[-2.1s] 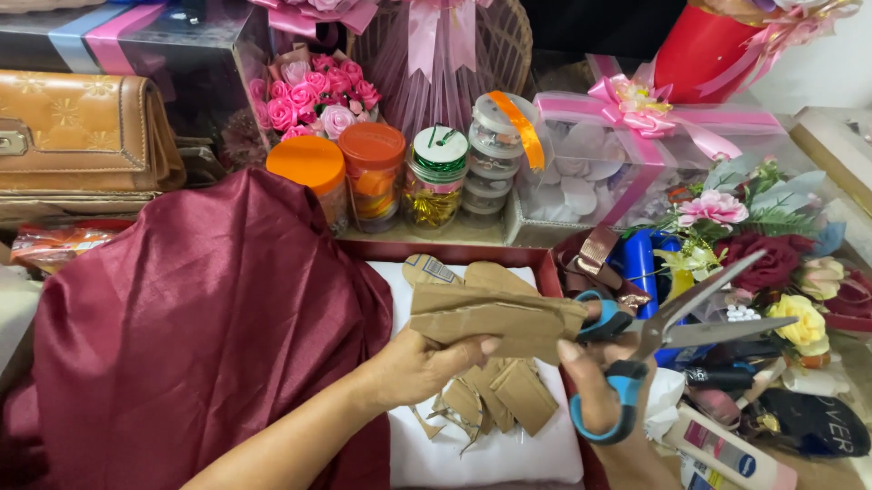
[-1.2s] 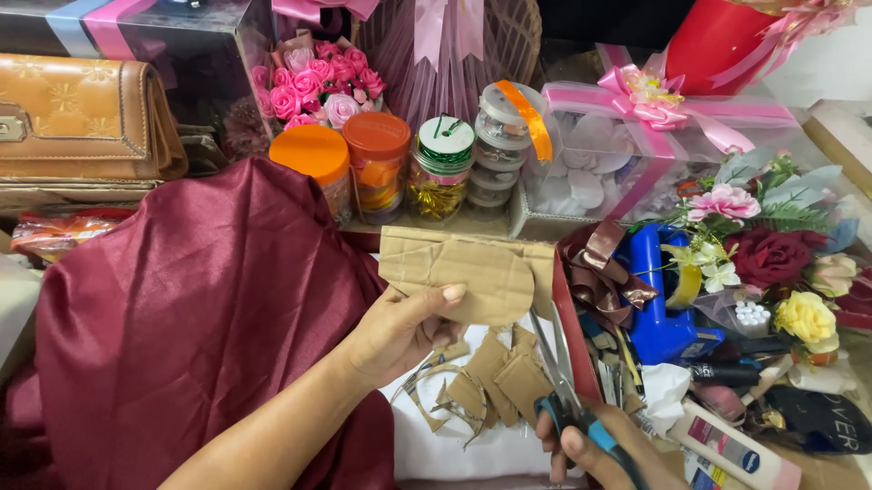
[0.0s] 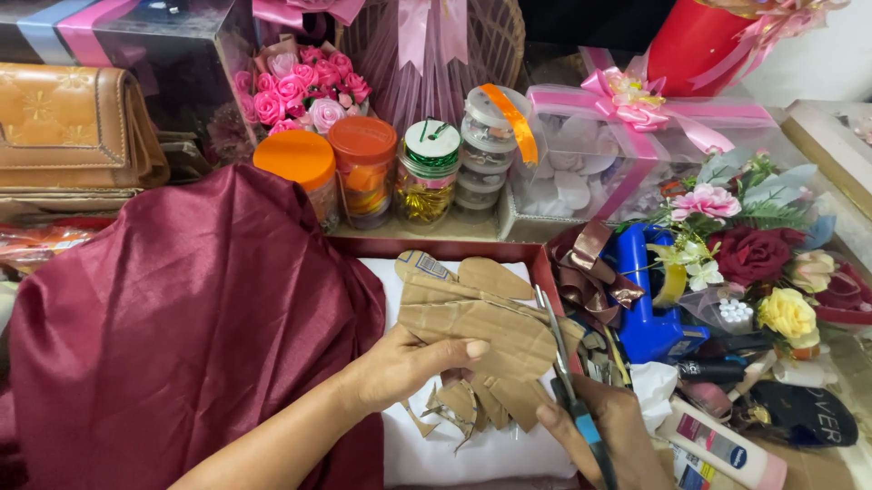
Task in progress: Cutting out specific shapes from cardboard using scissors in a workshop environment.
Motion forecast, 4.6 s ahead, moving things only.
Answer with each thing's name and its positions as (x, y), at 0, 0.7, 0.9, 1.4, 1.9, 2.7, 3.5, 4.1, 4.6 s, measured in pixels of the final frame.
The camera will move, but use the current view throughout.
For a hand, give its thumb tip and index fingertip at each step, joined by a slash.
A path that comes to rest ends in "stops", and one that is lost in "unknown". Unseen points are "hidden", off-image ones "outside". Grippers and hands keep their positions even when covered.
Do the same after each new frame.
blue-handled scissors: (565, 381) (565, 389) (568, 392) (566, 398) (561, 408) (556, 411) (548, 426) (544, 427) (538, 422)
petal-shaped cardboard template: (477, 335) (487, 359) (483, 355) (488, 373) (490, 390) (493, 410) (500, 429) (504, 439) (508, 443)
plain brown cardboard piece: (484, 316) (489, 342) (488, 339) (490, 356) (496, 376) (501, 396) (509, 415) (510, 428) (513, 435)
left hand: (481, 348)/(478, 363) (488, 370)/(512, 347) (483, 369)/(502, 358) (482, 386)/(501, 381) (480, 405)/(487, 403) (482, 426)/(481, 422) (491, 448)/(502, 443) (499, 460)/(502, 459) (502, 469)/(507, 467)
right hand: (542, 404)/(562, 421) (553, 417)/(570, 424) (546, 411)/(547, 378) (544, 425)/(549, 410) (544, 433)/(589, 443) (542, 444)/(573, 441) (540, 445)/(535, 452) (562, 451)/(554, 455) (535, 445)/(514, 437)

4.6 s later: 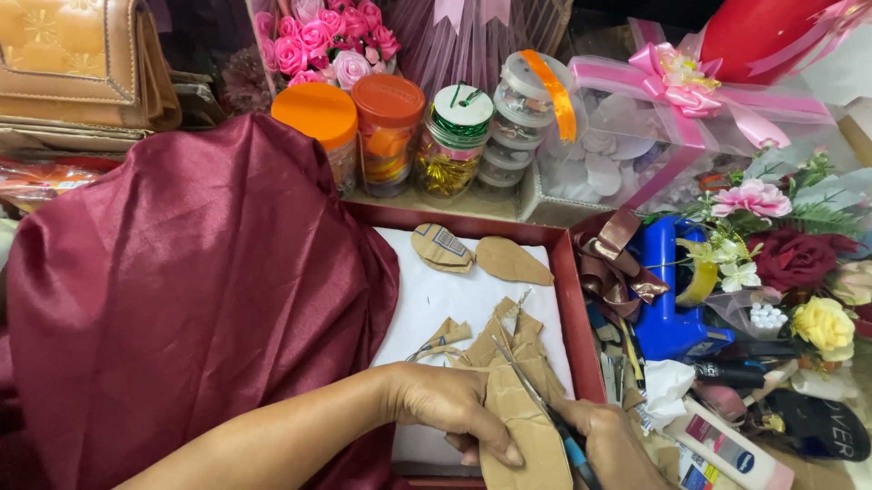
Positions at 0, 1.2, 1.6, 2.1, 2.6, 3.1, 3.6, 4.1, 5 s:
blue-handled scissors: (552, 415) (593, 375) (582, 384) (578, 390) (599, 389) (597, 390) (627, 379) (642, 379) (648, 381)
petal-shaped cardboard template: (523, 436) (503, 273) (515, 241) (509, 242) (537, 260) (537, 260) (537, 260) (537, 260) (507, 258)
plain brown cardboard piece: (529, 427) (539, 288) (558, 250) (576, 272) (570, 284) stops
cardboard piece with blue-and-white printed side: hidden hidden hidden hidden hidden (522, 318) (538, 287) (490, 391) (474, 385)
left hand: (515, 461)/(519, 459) (480, 276)/(468, 279) (492, 229)/(504, 228) (533, 254)/(536, 248) (513, 270)/(512, 278) (529, 287)/(524, 287) (509, 257)/(505, 254) (475, 369)/(469, 353) (471, 243)/(489, 241)
right hand: (548, 439)/(525, 427) (561, 396)/(557, 386) (557, 399)/(552, 389) (552, 407)/(554, 397) (564, 400)/(555, 392) (567, 402)/(557, 395) (595, 398)/(574, 381) (609, 398)/(584, 384) (605, 397)/(582, 389)

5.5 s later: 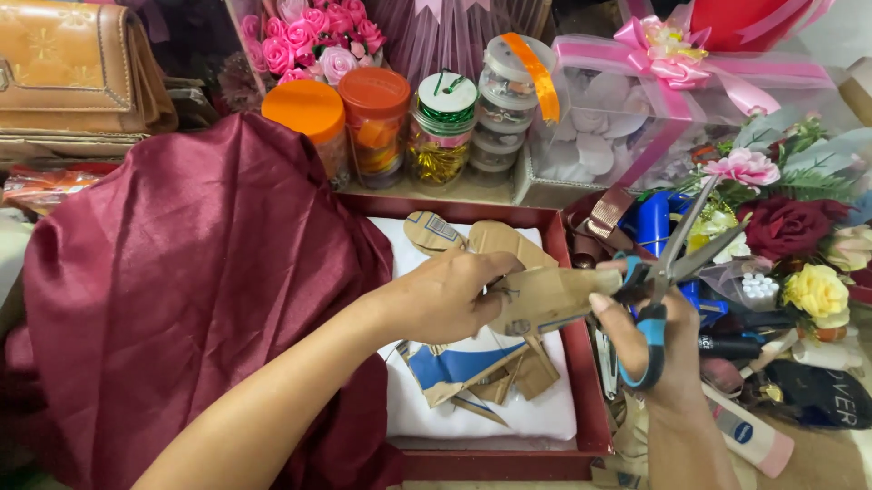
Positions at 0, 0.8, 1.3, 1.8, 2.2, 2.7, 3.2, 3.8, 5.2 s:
blue-handled scissors: (661, 279) (677, 281) (638, 278) (570, 292) (576, 298) (564, 306) (607, 283) (606, 290) (639, 275)
petal-shaped cardboard template: (552, 297) (581, 291) (541, 283) (519, 269) (505, 260) (493, 263) (534, 286) (540, 292) (555, 304)
cardboard piece with blue-and-white printed side: (461, 362) (494, 331) (499, 241) (510, 246) (496, 240) (488, 248) (539, 279) (544, 286) (557, 298)
left hand: (488, 299)/(514, 284) (489, 361)/(496, 292) (489, 266)/(497, 230) (500, 264)/(506, 240) (480, 249)/(483, 255) (470, 244)/(473, 258) (487, 264)/(532, 264) (507, 277)/(538, 273) (522, 300)/(558, 282)
right hand: (597, 295)/(604, 270) (617, 307)/(623, 283) (574, 303)/(583, 277) (535, 306)/(553, 341) (537, 306)/(546, 281) (522, 318)/(528, 291) (547, 300)/(540, 293) (555, 307)/(554, 319) (581, 304)/(574, 282)

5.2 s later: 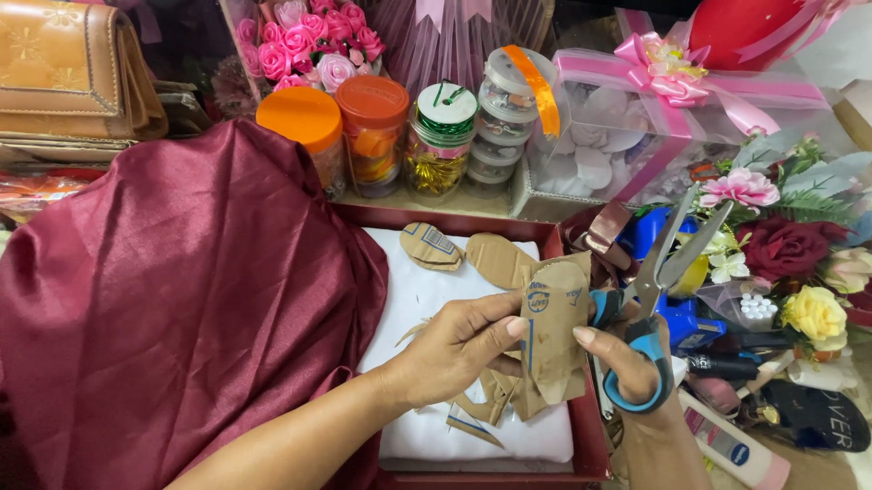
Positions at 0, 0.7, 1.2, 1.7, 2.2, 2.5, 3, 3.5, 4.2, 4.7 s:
blue-handled scissors: (640, 297) (630, 330) (637, 320) (679, 318) (713, 307) (670, 296) (613, 308) (612, 306) (565, 306) (563, 327)
petal-shaped cardboard template: (556, 327) (547, 324) (547, 330) (526, 304) (504, 280) (492, 265) (522, 298) (524, 308) (504, 294) (512, 311)
cardboard piece with blue-and-white printed side: (559, 321) (550, 319) (550, 324) (560, 338) (565, 351) (498, 256) (529, 284) (529, 297) (508, 286) (517, 304)
left hand: (523, 322)/(559, 303) (523, 322)/(543, 305) (529, 332)/(544, 309) (521, 353)/(560, 356) (543, 373)/(576, 378) (484, 272)/(482, 258) (512, 304)/(517, 277) (516, 311)/(522, 286) (500, 292)/(508, 263) (509, 310)/(503, 299)
right hand: (580, 324)/(573, 301) (573, 333)/(587, 332) (576, 337)/(574, 331) (605, 330)/(607, 301) (634, 344)/(612, 323) (603, 320)/(594, 297) (556, 331)/(560, 312) (549, 332)/(542, 311) (552, 339)/(526, 310) (549, 355)/(531, 325)

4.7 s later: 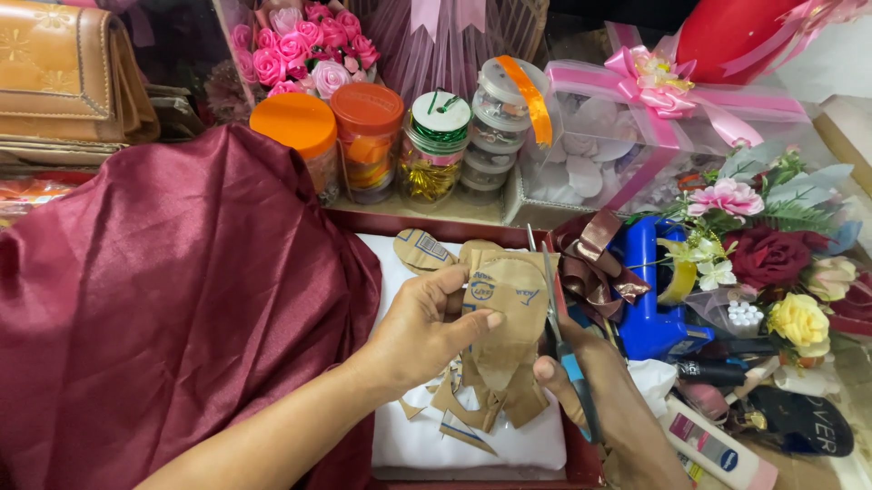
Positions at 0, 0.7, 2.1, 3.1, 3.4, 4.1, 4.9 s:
blue-handled scissors: (556, 333) (550, 394) (547, 420) (536, 428) (539, 428) (535, 436) (521, 423)
petal-shaped cardboard template: (505, 317) (492, 390) (465, 417) (460, 440) (457, 436) (452, 441) (437, 441)
cardboard piece with blue-and-white printed side: (511, 310) (497, 384) (454, 423) (442, 449) (438, 442) (434, 446) (414, 447)
left hand: (503, 316)/(497, 305) (486, 392)/(488, 386) (436, 413)/(419, 404) (446, 431)/(426, 417) (441, 425)/(446, 414) (433, 426)/(440, 422) (419, 428)/(426, 426)
right hand: (542, 361)/(524, 331) (534, 426)/(534, 426) (525, 449)/(573, 455) (521, 462)/(534, 415) (524, 459)/(567, 460) (532, 470)/(584, 457) (508, 463)/(557, 446)

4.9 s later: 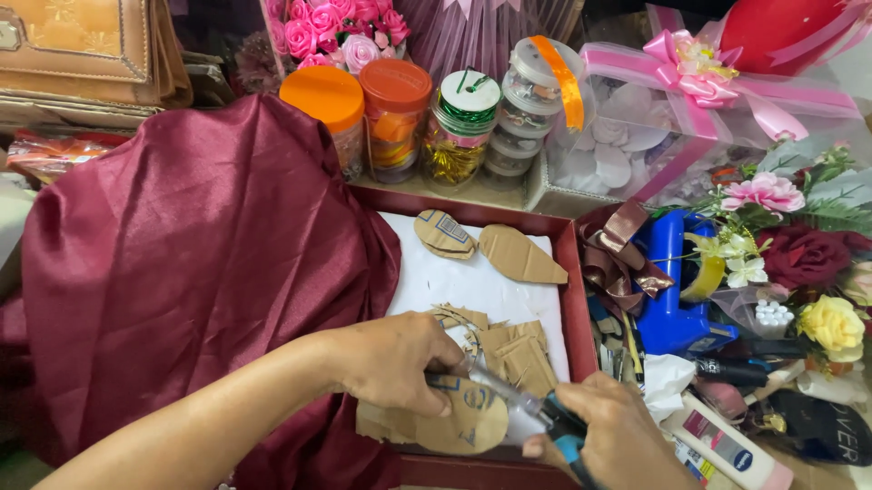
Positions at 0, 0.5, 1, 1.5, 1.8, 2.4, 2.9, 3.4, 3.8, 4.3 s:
blue-handled scissors: (534, 408) (603, 318) (561, 311) (568, 375) (544, 390) (535, 379) (536, 383) (531, 388) stops
petal-shaped cardboard template: (452, 418) (500, 350) (492, 376) (448, 292) (454, 302) (456, 306) (461, 317) (455, 327) (461, 343) (467, 368)
cardboard piece with blue-and-white printed side: (429, 422) (491, 370) (497, 391) (471, 313) (473, 321) (475, 324) (476, 335) (471, 344) (470, 355) (473, 376)
left hand: (435, 404)/(441, 402) (497, 347)/(498, 325) (505, 376)/(508, 369) (446, 292)/(467, 281) (456, 301)/(469, 291) (458, 303)/(467, 296) (466, 315)/(465, 314) (456, 323)/(456, 321) (466, 339)/(470, 337) (479, 363)/(484, 355)
right hand: (519, 446)/(570, 434) (534, 347)/(520, 325) (524, 351)/(536, 357) (554, 404)/(542, 383) (520, 421)/(532, 407) (531, 422)/(536, 420) (518, 407)/(521, 416) (513, 416)/(531, 427) (512, 418)/(535, 434) (515, 424)/(536, 437)

